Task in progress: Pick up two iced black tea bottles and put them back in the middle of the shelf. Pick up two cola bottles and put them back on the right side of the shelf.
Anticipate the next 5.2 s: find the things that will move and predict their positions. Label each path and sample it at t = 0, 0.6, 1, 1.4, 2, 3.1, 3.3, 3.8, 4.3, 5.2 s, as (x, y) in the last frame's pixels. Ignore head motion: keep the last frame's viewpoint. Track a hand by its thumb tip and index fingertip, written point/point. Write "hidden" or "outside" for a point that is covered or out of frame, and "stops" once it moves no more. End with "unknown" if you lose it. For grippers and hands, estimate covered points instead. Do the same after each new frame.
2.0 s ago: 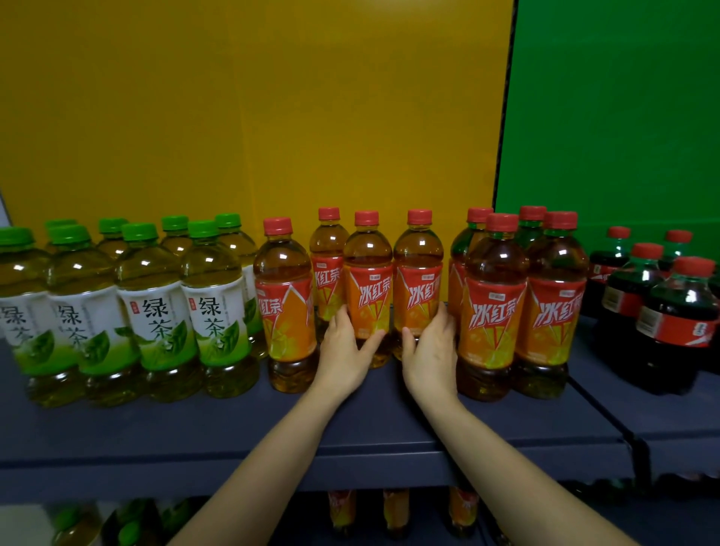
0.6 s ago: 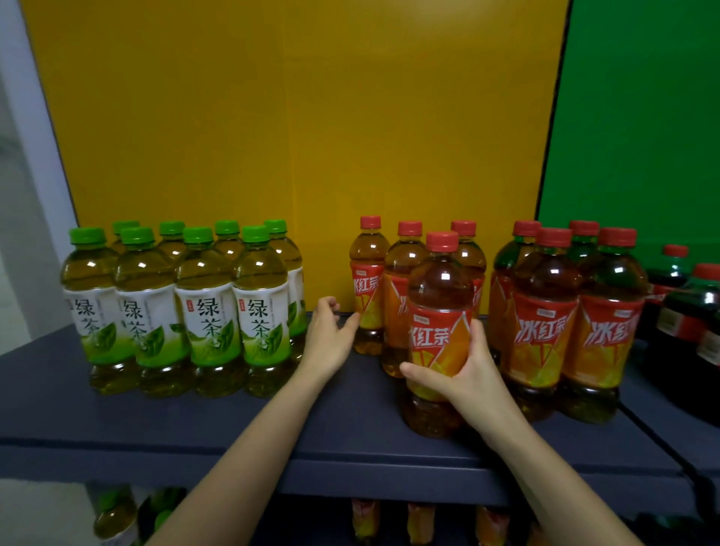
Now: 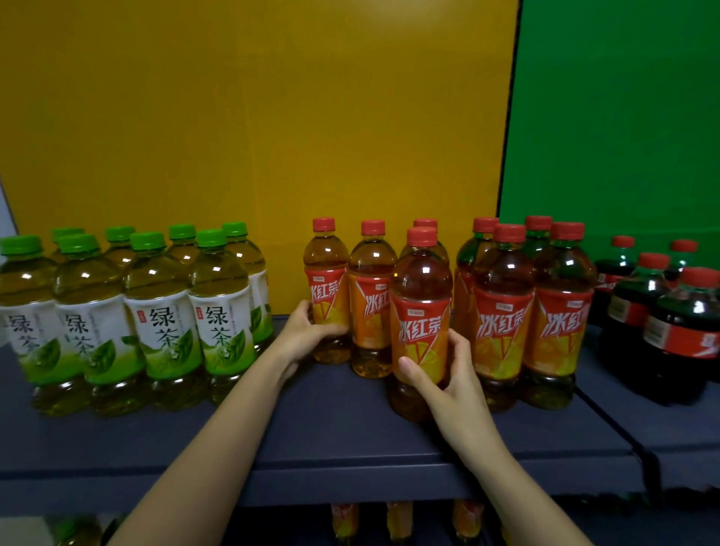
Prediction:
iced black tea bottle: (327, 292) (335, 325) (372, 325) stops
small cola bottle: (683, 337) (683, 337) (683, 337) (683, 337) (683, 337) (640, 332) (620, 328) (603, 312) (620, 309) (618, 297)
small cola bottle: (633, 310) (633, 310) (633, 310) (633, 310) (633, 310) (641, 310) (630, 311) (637, 313) (638, 310) (621, 300)
left hand: (352, 324)/(327, 298) (361, 373)/(333, 330) (411, 379)/(366, 335) (400, 373)/(366, 331) (449, 375)/(448, 373) (675, 361)/(613, 322) (651, 354)/(603, 318) (631, 340)/(579, 304) (641, 334)/(597, 282) outside/(703, 301)
right hand: (399, 361)/(431, 320) (415, 357)/(452, 308) (426, 356)/(454, 314) (420, 361)/(457, 316) (550, 408)/(546, 383) (647, 349)/(642, 303) (630, 343)/(624, 306) (633, 338)/(642, 302) (655, 341)/(669, 300) outside

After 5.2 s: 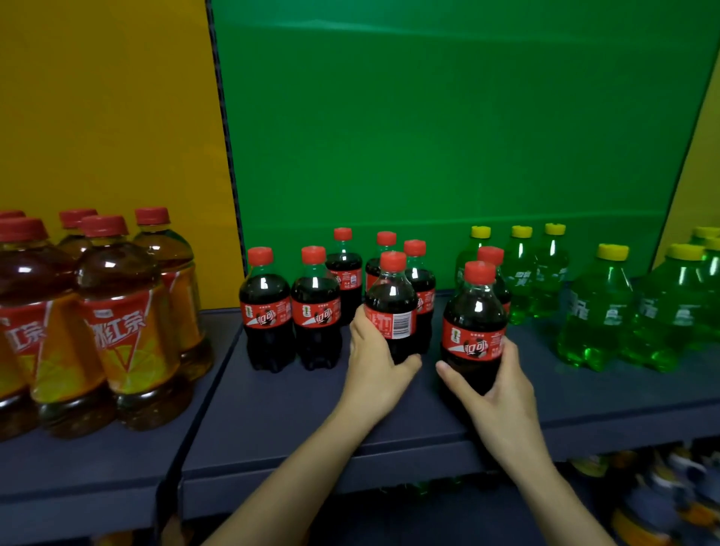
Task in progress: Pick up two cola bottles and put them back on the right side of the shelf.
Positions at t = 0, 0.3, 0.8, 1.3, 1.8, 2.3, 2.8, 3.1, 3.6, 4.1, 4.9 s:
small cola bottle: (391, 319) (394, 321) (283, 341) (254, 346) (257, 340) stops
small cola bottle: (474, 337) (471, 336) (384, 328) (319, 337) stops
small cola bottle: (344, 276) (344, 276) (344, 276) (344, 276) (344, 276) (344, 276) (344, 276) (344, 276) (344, 277) (369, 287) (374, 305)
small cola bottle: (380, 270) (380, 270) (380, 270) (380, 270) (380, 270) (380, 270) (380, 270) (380, 270) (403, 281) (412, 282) (419, 298)
left hand: (420, 354)/(371, 298) (429, 337)/(379, 304) (304, 375)/(294, 317) (296, 386)/(251, 327) (270, 383)/(256, 331) (261, 358)/(228, 312) (408, 349)/(387, 310) (390, 315)/(356, 301) (369, 297)/(318, 287) (389, 309)/(352, 301) (387, 335)/(345, 309)
right hand: (434, 366)/(474, 331) (432, 368)/(469, 330) (350, 368)/(377, 324) (289, 378)/(320, 320) (309, 381)/(327, 327) (342, 350)/(349, 316) (387, 315)/(401, 276) (384, 306)/(417, 276) (379, 310)/(407, 294) (393, 295)/(421, 278) (397, 316)/(425, 286)

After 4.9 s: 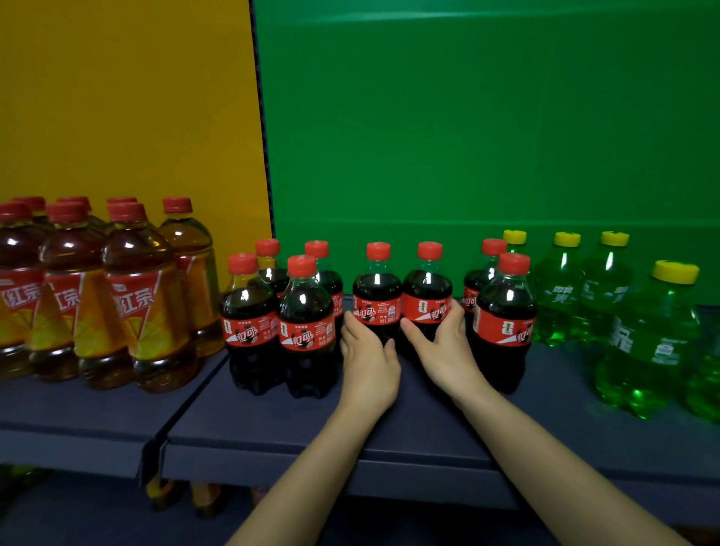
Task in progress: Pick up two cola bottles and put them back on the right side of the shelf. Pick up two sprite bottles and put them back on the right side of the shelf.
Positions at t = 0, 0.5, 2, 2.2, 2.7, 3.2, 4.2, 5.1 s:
small cola bottle: (377, 306) (372, 306) (367, 289) stops
small cola bottle: (428, 304) (423, 306) (413, 300) stops
small cola bottle: (481, 290) (481, 290) (477, 300) (487, 315) (376, 341) (368, 339) (361, 332) (361, 332)
small cola bottle: (504, 323) (504, 323) (572, 348) (577, 349) (452, 343) (437, 340) (422, 334) (422, 334)
green Sprite bottle: (518, 274) (518, 274) (518, 274) (518, 274) (518, 274) (518, 274) (518, 274) (505, 289)
left hand: (388, 339)/(351, 307) (381, 351)/(356, 302) (513, 324)/(471, 292) (525, 341)/(483, 304) (418, 364)/(354, 317) (389, 388)/(338, 335) (512, 409)/(498, 388) (526, 321)/(482, 297)
right hand: (402, 320)/(441, 292) (400, 333)/(437, 291) (535, 380)/(576, 332) (540, 382)/(580, 331) (426, 387)/(454, 330) (423, 384)/(451, 331) (530, 347)/(544, 316) (531, 312)/(572, 287)

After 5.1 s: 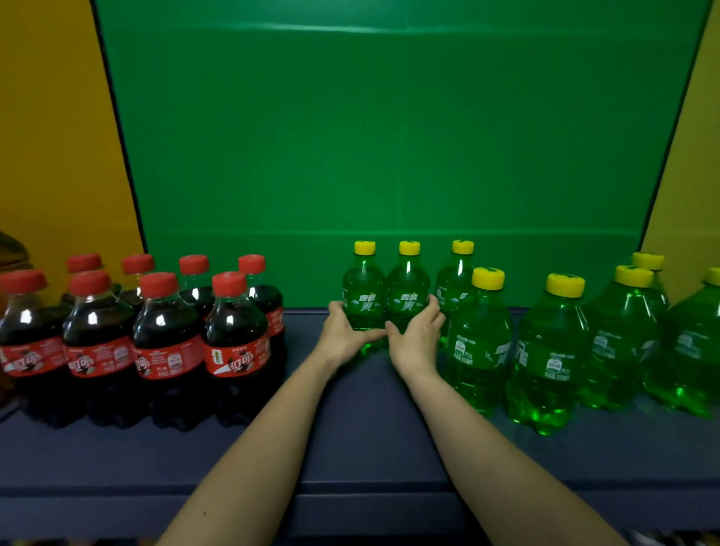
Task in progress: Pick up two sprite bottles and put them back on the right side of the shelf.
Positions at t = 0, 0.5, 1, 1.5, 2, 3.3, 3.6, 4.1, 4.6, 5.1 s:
green Sprite bottle: (364, 298) (355, 312) (357, 298) stops
green Sprite bottle: (456, 289) (456, 289) (456, 289) (456, 289) (456, 289) (456, 289) (456, 289) (456, 289) (469, 296) (462, 299)
green Sprite bottle: (478, 342) (478, 342) (478, 342) (478, 342) (475, 342) (351, 342) stops
green Sprite bottle: (549, 355) (549, 355) (549, 355) (549, 355) (553, 357) (412, 341) stops
green Sprite bottle: (618, 339) (618, 339) (618, 339) (618, 339) (618, 339) (618, 339) (618, 339) (618, 339) (609, 338) (584, 327)
left hand: (387, 330)/(353, 307) (377, 350)/(347, 318) (376, 352)/(320, 301) (530, 399)/(452, 315) (508, 380)/(462, 336) (378, 383)/(342, 333) (370, 377)/(323, 315) (475, 370)/(467, 365) (499, 320)/(450, 296) (480, 320)/(438, 302)
right hand: (389, 321)/(431, 294) (380, 336)/(425, 308) (392, 378)/(419, 322) (531, 390)/(574, 327) (527, 406)/(530, 341) (396, 382)/(426, 323) (400, 375)/(430, 325) (614, 376)/(657, 338) (582, 379)/(599, 318) (543, 368)/(558, 322)

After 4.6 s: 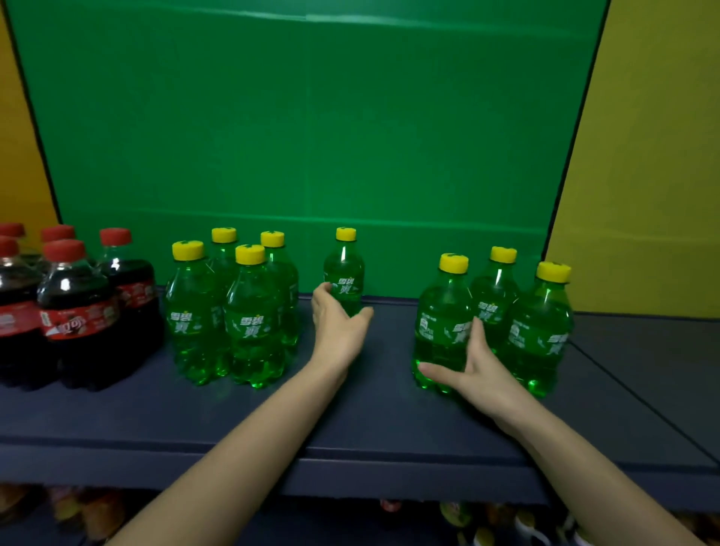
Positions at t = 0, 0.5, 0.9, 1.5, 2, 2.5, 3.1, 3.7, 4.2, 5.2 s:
green Sprite bottle: (344, 281) (344, 285) (340, 300) (335, 302) (328, 299) (324, 281) stops
green Sprite bottle: (446, 324) (426, 314) (416, 309) (384, 303) (375, 302) (371, 282) stops
green Sprite bottle: (495, 302) (495, 302) (495, 302) (495, 302) (495, 302) (495, 302) (491, 308) (396, 313) (329, 326) (323, 322)
green Sprite bottle: (539, 331) (539, 331) (539, 331) (539, 331) (539, 331) (539, 331) (555, 341) (478, 329) (397, 326) (382, 324)
left hand: (368, 306)/(330, 281) (364, 306)/(329, 288) (360, 326)/(318, 297) (347, 325)/(308, 290) (338, 325)/(301, 283) (433, 340)/(420, 313) (509, 351)/(482, 312) (425, 345)/(375, 312) (359, 351)/(312, 335) (307, 381)/(261, 330)
right hand: (421, 363)/(461, 308) (398, 352)/(427, 311) (387, 346)/(419, 311) (364, 339)/(397, 305) (360, 343)/(389, 307) (532, 374)/(579, 344) (515, 366)/(543, 336) (440, 362)/(462, 321) (364, 362)/(389, 321) (356, 363)/(401, 301)

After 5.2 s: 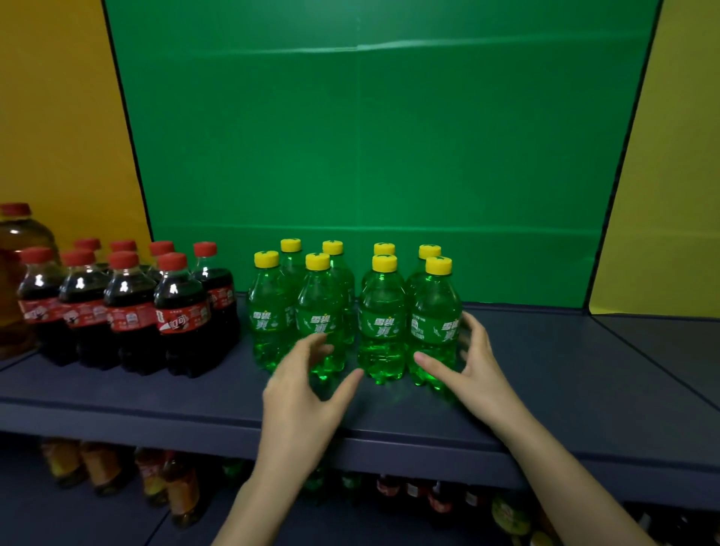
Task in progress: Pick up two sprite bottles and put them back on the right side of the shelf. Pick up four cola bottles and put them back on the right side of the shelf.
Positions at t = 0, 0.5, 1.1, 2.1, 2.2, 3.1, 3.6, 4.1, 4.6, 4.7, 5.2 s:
small cola bottle: (45, 307) (45, 307) (45, 307) (45, 307) (45, 307) (69, 307) (65, 307) (52, 305) stops
small cola bottle: (133, 312) (133, 312) (133, 312) (133, 312) (133, 312) (122, 314) (125, 314) (118, 313) (118, 313) (118, 313) hidden
left hand: (372, 371)/(329, 327) (301, 353)/(285, 307) (307, 357)/(297, 300) (153, 373)/(144, 367) (115, 372)/(107, 366) (62, 334)/(69, 284) (53, 338)/(89, 287) (8, 332)/(19, 299) outside outside outside
right hand: (414, 357)/(451, 302) (397, 356)/(432, 307) (390, 353)/(426, 304) (345, 389)/(335, 378) (308, 388)/(296, 377) (136, 341)/(218, 285) (131, 341)/(211, 289) (168, 336)/(178, 316) outside outside outside

